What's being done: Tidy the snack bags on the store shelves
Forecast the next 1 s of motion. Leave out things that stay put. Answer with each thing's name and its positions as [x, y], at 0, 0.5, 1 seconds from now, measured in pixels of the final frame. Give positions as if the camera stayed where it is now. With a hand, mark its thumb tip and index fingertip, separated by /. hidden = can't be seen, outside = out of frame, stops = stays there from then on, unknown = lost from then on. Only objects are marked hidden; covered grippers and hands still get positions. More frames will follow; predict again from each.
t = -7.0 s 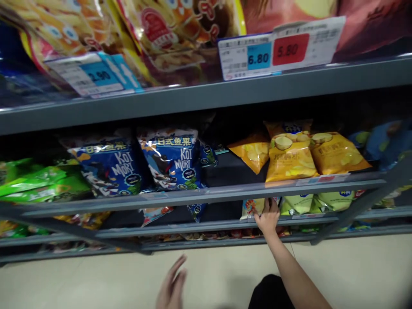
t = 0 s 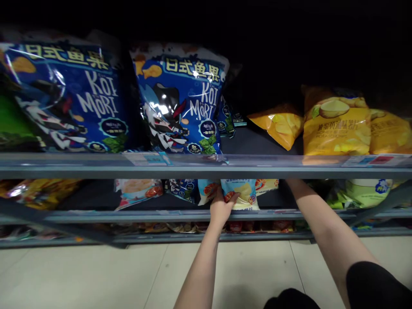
light blue and cream shrimp chip bag: hidden [306, 193] [281, 212]
left hand: [235, 193]/[224, 186] [271, 209]/[263, 197] [272, 209]/[265, 203]

